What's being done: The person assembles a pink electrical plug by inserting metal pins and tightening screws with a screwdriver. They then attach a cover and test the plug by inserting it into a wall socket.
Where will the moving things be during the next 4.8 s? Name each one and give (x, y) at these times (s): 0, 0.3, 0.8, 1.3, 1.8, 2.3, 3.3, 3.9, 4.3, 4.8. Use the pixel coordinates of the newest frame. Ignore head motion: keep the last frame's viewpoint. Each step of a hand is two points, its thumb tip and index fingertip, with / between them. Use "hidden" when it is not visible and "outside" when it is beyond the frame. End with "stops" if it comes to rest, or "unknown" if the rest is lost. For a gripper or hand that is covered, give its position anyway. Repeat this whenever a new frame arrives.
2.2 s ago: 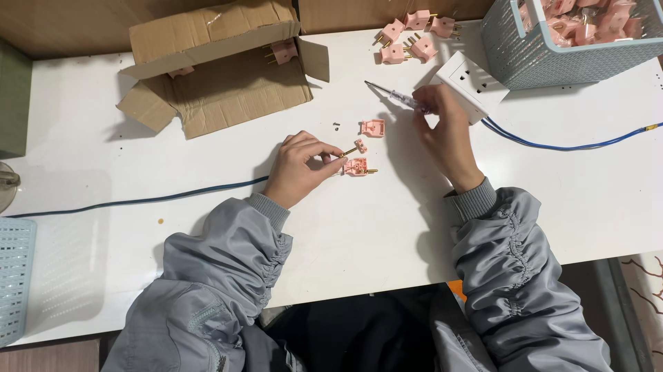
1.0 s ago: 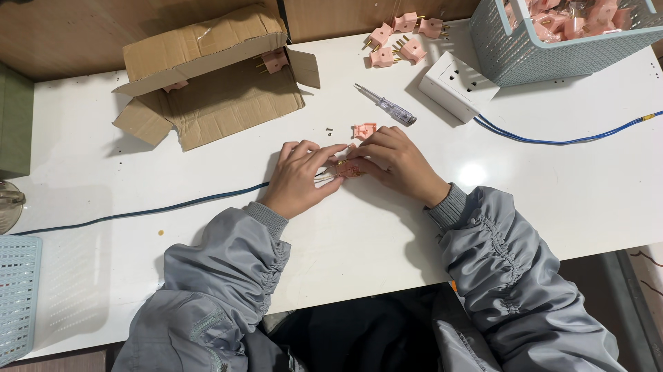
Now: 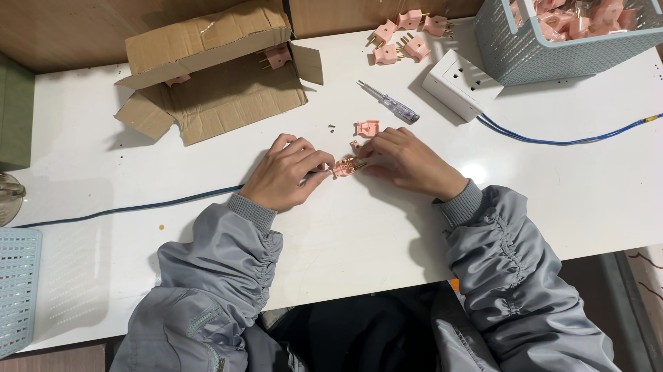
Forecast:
brass plug pin: (348, 162) (347, 161) (347, 161) (344, 152) (345, 159) (348, 148) (341, 143) (337, 137) (340, 142) (346, 156)
brass plug pin: (358, 166) hidden hidden hidden (354, 166) (349, 166) hidden (343, 159) (344, 160) hidden
left hand: (328, 172)/(329, 167) (330, 173)/(330, 165) (329, 173)/(331, 170) (328, 167)/(328, 166) (336, 167)/(329, 168) (342, 165)/(333, 165) (337, 162)/(316, 167) (338, 160)/(315, 164) (341, 167)/(318, 167) (339, 165)/(339, 174)
right hand: (364, 172)/(361, 157) (360, 170)/(360, 160) (357, 172)/(358, 165) (359, 171)/(358, 165) (356, 168)/(353, 164) (355, 167)/(352, 163) (354, 165)/(347, 159) (351, 165)/(344, 157) (349, 164)/(346, 158) (355, 157)/(351, 153)

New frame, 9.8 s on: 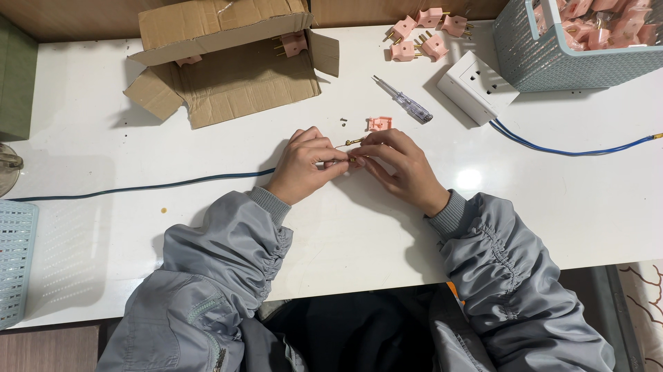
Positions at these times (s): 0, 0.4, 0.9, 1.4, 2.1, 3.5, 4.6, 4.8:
right hand: (358, 158)/(353, 150) (354, 162)/(356, 153) (351, 165)/(350, 155) (353, 164)/(354, 157) (353, 164)/(354, 157) (356, 164)/(356, 158) (380, 162)/(373, 161) (377, 165)/(378, 160)

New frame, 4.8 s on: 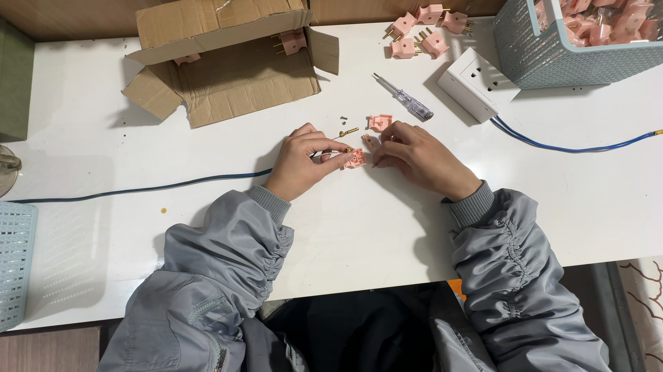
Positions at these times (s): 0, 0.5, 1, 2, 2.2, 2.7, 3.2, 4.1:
brass plug pin: (349, 131) (348, 130) (348, 131) (351, 134) (350, 135) (351, 137) (352, 138) (353, 144)
brass plug pin: hidden (373, 152) (378, 150) (355, 156) (353, 157) (353, 157) (354, 157) hidden
left hand: (348, 157)/(348, 150) (348, 157)/(348, 149) (348, 157)/(348, 150) (348, 161)/(350, 155) (348, 161)/(350, 156) (351, 163)/(350, 155) (349, 163)/(348, 160) (349, 164)/(346, 167)
right hand: (377, 163)/(378, 158) (376, 164)/(378, 149) (378, 155)/(379, 149) (363, 156)/(358, 151) (362, 156)/(358, 152) (361, 160)/(356, 150) (357, 161)/(353, 153) (353, 161)/(356, 157)

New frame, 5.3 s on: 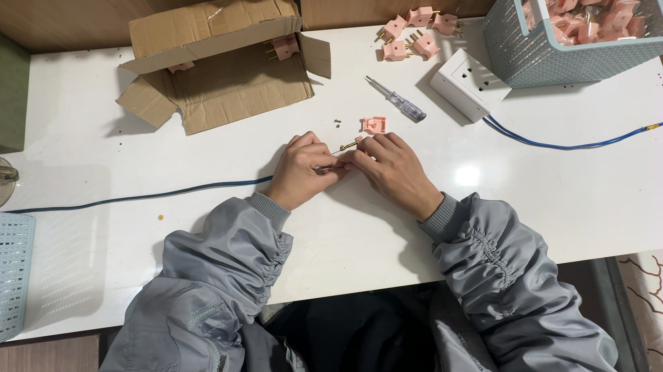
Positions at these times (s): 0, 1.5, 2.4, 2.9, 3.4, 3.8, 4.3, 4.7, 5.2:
clear-handled tester screwdriver: (397, 99) (379, 138) (373, 148) (367, 151) (367, 153) (366, 152) (367, 155) (367, 151) (368, 148)
right hand: (351, 160)/(353, 159) (395, 136)/(388, 113) (379, 153)/(390, 134) (394, 152)/(377, 129) (377, 155)/(392, 137) (387, 150)/(374, 139) (381, 159)/(378, 144) (383, 151)/(386, 139) (391, 147)/(376, 134)

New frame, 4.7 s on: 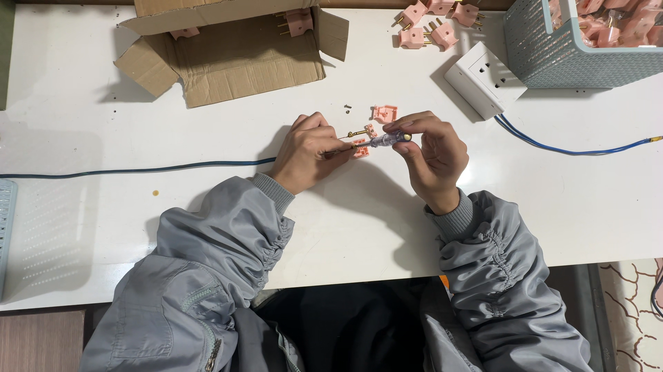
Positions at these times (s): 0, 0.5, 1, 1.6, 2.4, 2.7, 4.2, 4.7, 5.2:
right hand: (397, 142)/(402, 129) (408, 137)/(393, 122) (390, 144)/(398, 127) (410, 136)/(400, 123) (397, 133)/(395, 114) (395, 132)/(398, 115) (398, 137)/(398, 125) (398, 137)/(396, 120) (401, 145)/(397, 125)

